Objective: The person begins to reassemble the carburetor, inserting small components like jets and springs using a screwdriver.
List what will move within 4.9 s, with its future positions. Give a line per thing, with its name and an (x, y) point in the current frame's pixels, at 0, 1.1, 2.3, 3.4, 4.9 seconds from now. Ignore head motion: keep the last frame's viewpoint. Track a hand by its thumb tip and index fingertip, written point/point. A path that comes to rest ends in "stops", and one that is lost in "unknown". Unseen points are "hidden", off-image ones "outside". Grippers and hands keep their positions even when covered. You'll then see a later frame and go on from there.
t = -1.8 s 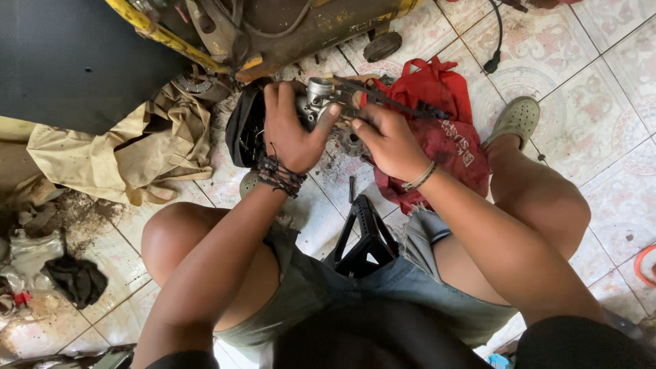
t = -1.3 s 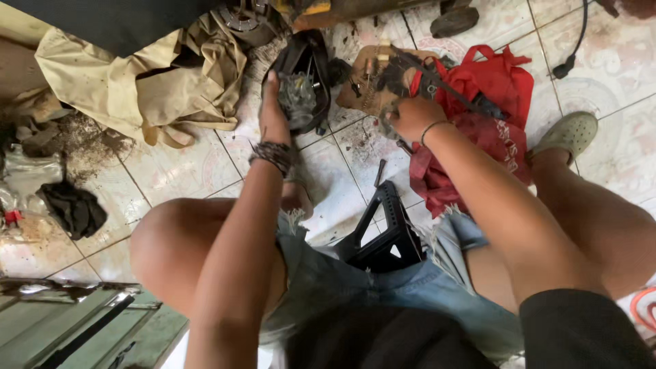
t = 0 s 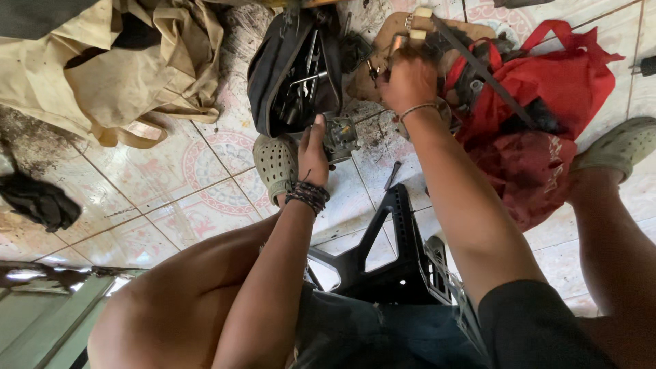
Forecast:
silver carburetor body: (337, 137) (394, 149) (526, 240) (529, 247) (519, 227)
small brass screw: hidden hidden (563, 216) (539, 247) (534, 216)
left hand: (320, 120)/(322, 115) (386, 147)/(368, 107) (571, 239)/(539, 181) (563, 259)/(521, 211) (554, 255)/(501, 195)
right hand: (381, 73)/(396, 69) (499, 167)/(493, 145) (575, 231)/(564, 198) (550, 256)/(557, 243) (534, 234)/(541, 227)

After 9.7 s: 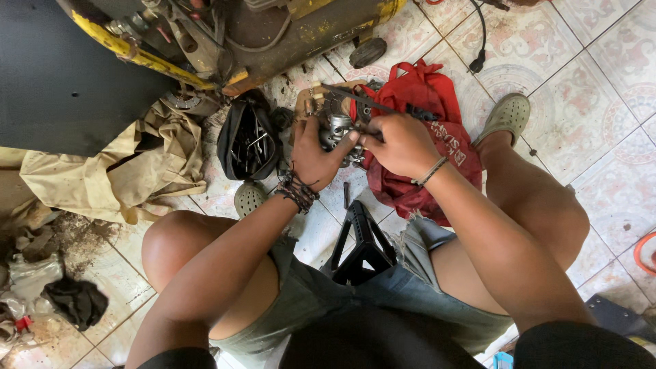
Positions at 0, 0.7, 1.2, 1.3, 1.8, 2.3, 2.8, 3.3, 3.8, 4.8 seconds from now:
left hand: (355, 132)/(329, 128) (353, 133)/(327, 130) (353, 132)/(327, 129) (354, 130)/(326, 128) (355, 136)/(326, 132) (327, 108)/(328, 120) (337, 116)/(347, 139) (334, 114)/(333, 142) (346, 116)/(329, 121) (366, 157)/(344, 114)
right hand: (362, 140)/(370, 140) (361, 139)/(368, 139) (359, 139)/(364, 139) (360, 134)/(366, 135) (359, 143)/(368, 143) (370, 115)/(363, 119) (360, 139)/(360, 126) (353, 141)/(360, 136) (373, 111)/(379, 131) (371, 131)/(376, 132)

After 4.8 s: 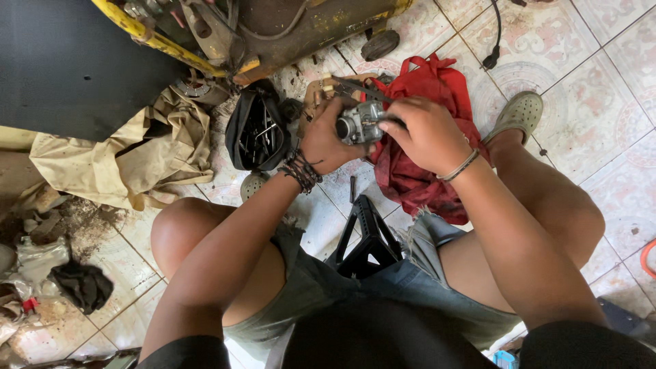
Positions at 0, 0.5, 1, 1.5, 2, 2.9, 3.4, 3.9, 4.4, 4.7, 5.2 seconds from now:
silver carburetor body: (361, 123) (356, 115) (357, 121) (356, 127) (350, 121) (274, 106) (255, 145) (289, 173) (287, 170) (297, 165) (310, 164)
left hand: (378, 148)/(356, 104) (377, 133)/(339, 98) (384, 146)/(345, 81) (380, 151)/(352, 93) (374, 138)/(342, 95) (304, 110)/(246, 86) (281, 153)/(229, 133) (301, 162)/(270, 168) (299, 161)/(275, 174) (308, 155)/(288, 168) (318, 153)/(306, 167)
right hand: (384, 122)/(388, 124) (395, 100)/(378, 103) (370, 116)/(369, 102) (375, 127)/(370, 112) (364, 136)/(375, 125) (354, 110)/(375, 124) (356, 140)/(371, 132) (376, 165)/(381, 152) (339, 136)/(348, 133) (322, 124)/(324, 116) (321, 110)/(318, 106)

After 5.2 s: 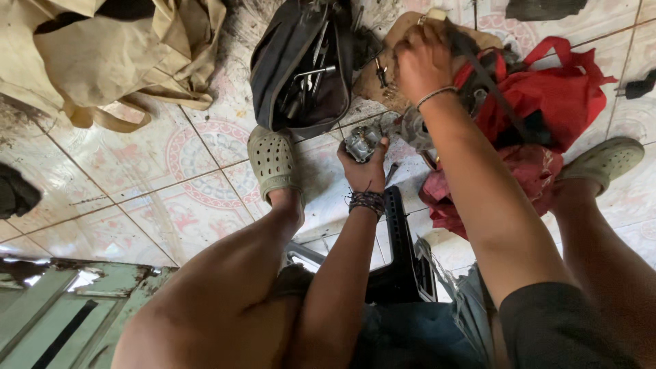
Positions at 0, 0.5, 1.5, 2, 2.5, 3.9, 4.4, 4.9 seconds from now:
cylindrical throttle slide with needle: (408, 40) (408, 40) (408, 40) (408, 40) (421, 25) hidden (401, 8) (401, 8)
left hand: (383, 139)/(352, 139) (386, 142)/(354, 141) (388, 143)/(358, 142) (390, 144)/(361, 144) (392, 145)/(366, 146) (382, 135)/(352, 137) (382, 134)/(353, 135) (384, 128)/(353, 127)
right hand: (403, 59)/(401, 49) (401, 59)/(397, 45) (407, 66)/(411, 56) (406, 52)/(434, 30) (409, 28)/(417, 28) (398, 60)/(409, 55) (406, 60)/(403, 49) (423, 17)/(420, 20)

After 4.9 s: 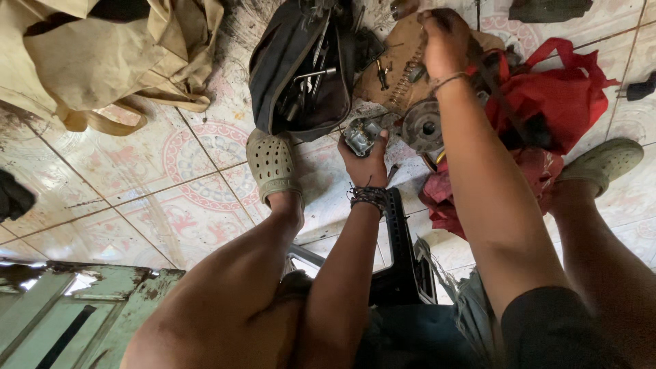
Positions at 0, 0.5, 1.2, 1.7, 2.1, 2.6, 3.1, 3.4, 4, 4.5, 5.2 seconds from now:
silver carburetor body: (361, 135) (364, 117) (366, 124) (370, 124) (370, 124) (364, 126) (365, 131) (429, 175) (515, 259) (572, 253) (553, 261)
cylindrical throttle slide with needle: (403, 8) (407, 15) (411, 25) (414, 33) (415, 35) (414, 37) (414, 37) (414, 37) hidden hidden hidden
thin small metal pin: hidden hidden hidden hidden hidden hidden hidden (521, 192) (593, 296) (647, 313) outside
left hand: (383, 132)/(352, 129) (386, 116)/(354, 101) (387, 121)/(354, 109) (393, 125)/(360, 114) (394, 124)/(364, 112) (389, 125)/(348, 109) (399, 139)/(338, 118) (515, 228)/(384, 118) (558, 279)/(532, 209) (590, 232)/(574, 235) (535, 257)/(570, 238)
right hand: (424, 17)/(421, 20) (403, 23)/(416, 19) (396, 2)/(413, 25) (414, 44)/(416, 38) (414, 47)/(422, 24) (441, 54)/(437, 49) (433, 141)/(428, 118) (518, 213)/(522, 166) (622, 304)/(586, 280) outside/(642, 292) outside

